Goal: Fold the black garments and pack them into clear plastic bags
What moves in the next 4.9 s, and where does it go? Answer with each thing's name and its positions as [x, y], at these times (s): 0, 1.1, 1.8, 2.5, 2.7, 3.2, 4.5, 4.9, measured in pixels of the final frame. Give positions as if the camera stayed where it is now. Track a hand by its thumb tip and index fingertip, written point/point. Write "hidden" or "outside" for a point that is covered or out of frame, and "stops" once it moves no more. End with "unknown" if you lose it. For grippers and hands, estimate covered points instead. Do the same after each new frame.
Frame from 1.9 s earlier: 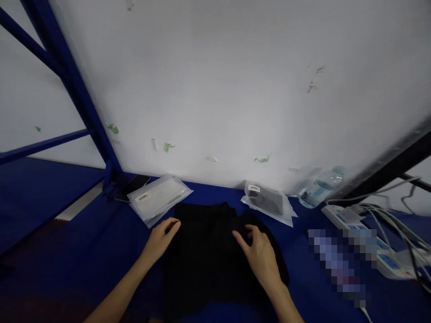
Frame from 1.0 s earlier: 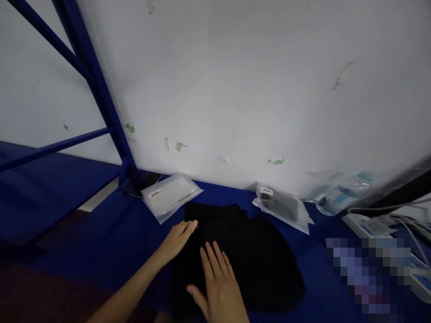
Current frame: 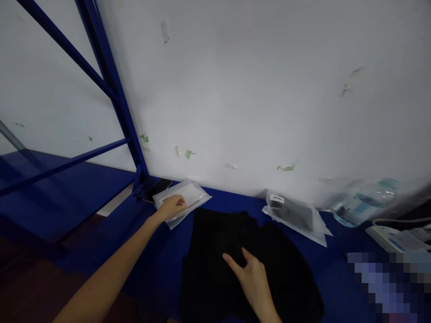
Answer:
black garment: [226, 251] [236, 265] [239, 264] [234, 243] [234, 236] [229, 231] [226, 230] [227, 234]
clear plastic bag with label: [181, 199] [227, 234] [231, 231] [230, 232] [231, 232] [229, 232] [224, 232] [226, 236]
left hand: [187, 206]/[185, 205] [227, 250]/[229, 255] [229, 253]/[230, 259] [230, 252]/[234, 258] [228, 254]/[230, 261] [244, 256]/[239, 259] [223, 253]/[222, 259] [199, 253]/[206, 256]
right hand: [227, 252]/[230, 248] [243, 258]/[237, 246] [248, 247]/[245, 259] [232, 247]/[232, 251] [234, 251]/[229, 246] [264, 242]/[261, 245] [248, 247]/[254, 255] [250, 250]/[256, 260]

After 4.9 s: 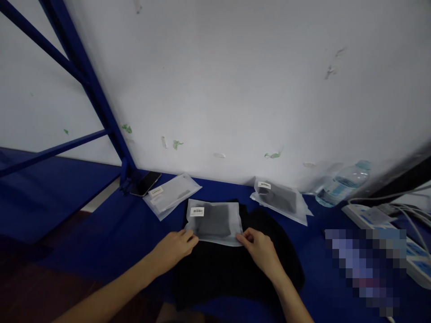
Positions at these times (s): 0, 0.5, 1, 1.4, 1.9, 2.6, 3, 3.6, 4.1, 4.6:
black garment: [215, 221] [215, 221] [219, 222] [219, 221] [257, 196] [284, 191] hidden hidden hidden hidden
black garment: [232, 269] [232, 269] [232, 269] [232, 269] [232, 269] [232, 269] [232, 269] [232, 269] [221, 250] [222, 246]
clear plastic bag with label: [213, 223] [213, 222] [217, 222] [215, 221] [259, 196] [286, 191] [290, 191] [300, 194] stops
left hand: [189, 240]/[195, 243] [184, 241]/[182, 244] [214, 225]/[223, 211] [213, 227]/[221, 212] [209, 224]/[210, 203] [211, 226]/[211, 206] [211, 226]/[210, 206] [204, 217]/[208, 205] [178, 213]/[181, 208] [185, 211]/[187, 212]
right hand: [238, 234]/[243, 243] [238, 233]/[244, 243] [231, 215]/[238, 221] [225, 216]/[235, 224] [276, 191]/[271, 192] [264, 196]/[268, 182] [270, 199]/[276, 181] [259, 202]/[260, 190] [224, 207]/[218, 203] [242, 207]/[238, 203]

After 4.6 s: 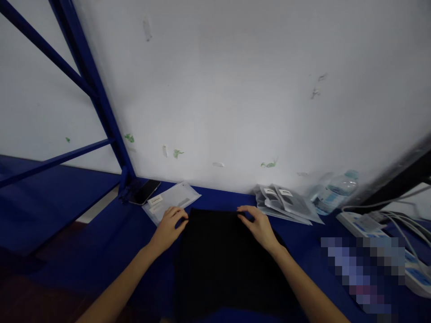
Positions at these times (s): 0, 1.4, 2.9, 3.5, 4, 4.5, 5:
black garment: [222, 256] [231, 266] [240, 248] [217, 247] [221, 249] [212, 244] [211, 248]
left hand: [185, 219]/[188, 220] [180, 291]/[189, 290] [193, 224]/[191, 223] [193, 226]/[195, 230] [196, 229]/[198, 228] [189, 220]/[198, 228] [200, 246]/[202, 234]
right hand: [241, 215]/[237, 211] [286, 292]/[280, 288] [296, 241]/[299, 245] [220, 247]/[219, 245] [249, 236]/[253, 237] [184, 267]/[194, 242] [217, 242]/[217, 233]

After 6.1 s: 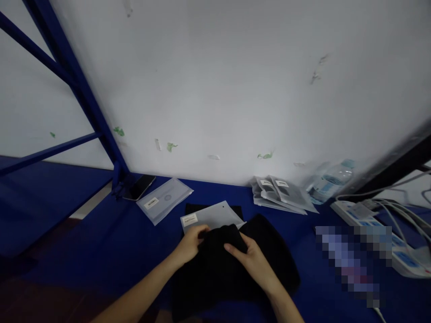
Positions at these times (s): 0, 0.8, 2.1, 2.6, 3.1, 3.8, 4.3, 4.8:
black garment: [221, 249] [223, 243] [215, 231] [215, 228] [214, 237] [211, 242] [289, 185] hidden
clear plastic bag with label: [210, 218] [213, 218] [210, 225] [210, 223] [207, 235] [206, 240] [285, 183] [284, 188]
left hand: [213, 242]/[216, 240] [213, 236]/[218, 240] [191, 238]/[188, 253] [198, 244]/[188, 255] [188, 252]/[172, 269] [194, 263]/[187, 274] unknown
right hand: [227, 243]/[221, 234] [236, 230]/[228, 235] [216, 252]/[212, 245] [200, 257]/[197, 258] [237, 239]/[236, 248] [221, 220]/[225, 225] [305, 175]/[304, 178] [270, 186]/[271, 180]

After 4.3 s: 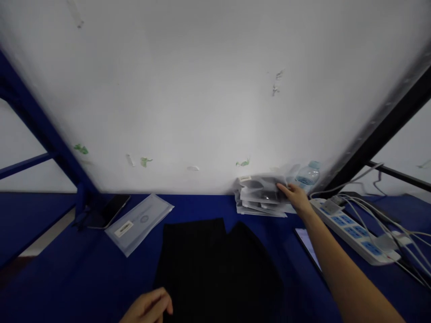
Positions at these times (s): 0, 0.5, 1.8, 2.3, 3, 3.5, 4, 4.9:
black garment: [215, 274] [215, 274] [214, 279] [211, 286] [207, 259] [211, 257] [218, 260] [209, 265]
right hand: [279, 181]/[279, 183] [250, 194]/[251, 187] [241, 223]/[243, 223] [265, 278]/[259, 270] [250, 240]/[253, 244] [260, 254]/[265, 255] [264, 244]/[267, 246] [232, 255]/[237, 247]

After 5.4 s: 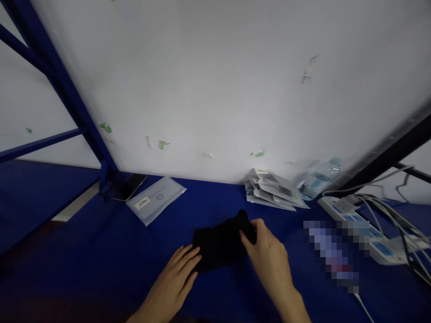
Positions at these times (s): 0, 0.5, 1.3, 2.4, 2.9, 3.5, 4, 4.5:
black garment: [222, 242] [213, 245] [214, 244] [210, 247] [226, 266] [205, 259] [207, 249] [209, 254]
clear plastic bag with label: [156, 199] [156, 199] [156, 199] [155, 198] [188, 231] [195, 232] [198, 229] [195, 227]
left hand: [193, 272]/[204, 254] [191, 275]/[201, 254] [203, 262]/[206, 232] [172, 200]/[169, 204] [202, 237]/[199, 242] [202, 238]/[203, 242] [202, 229]/[201, 236] [205, 235]/[207, 241]
right hand: [240, 231]/[246, 229] [185, 283]/[195, 248] [226, 245]/[229, 233] [214, 241]/[223, 234] [228, 256]/[227, 241] [210, 250]/[209, 237] [219, 248]/[213, 237] [207, 246]/[204, 243]

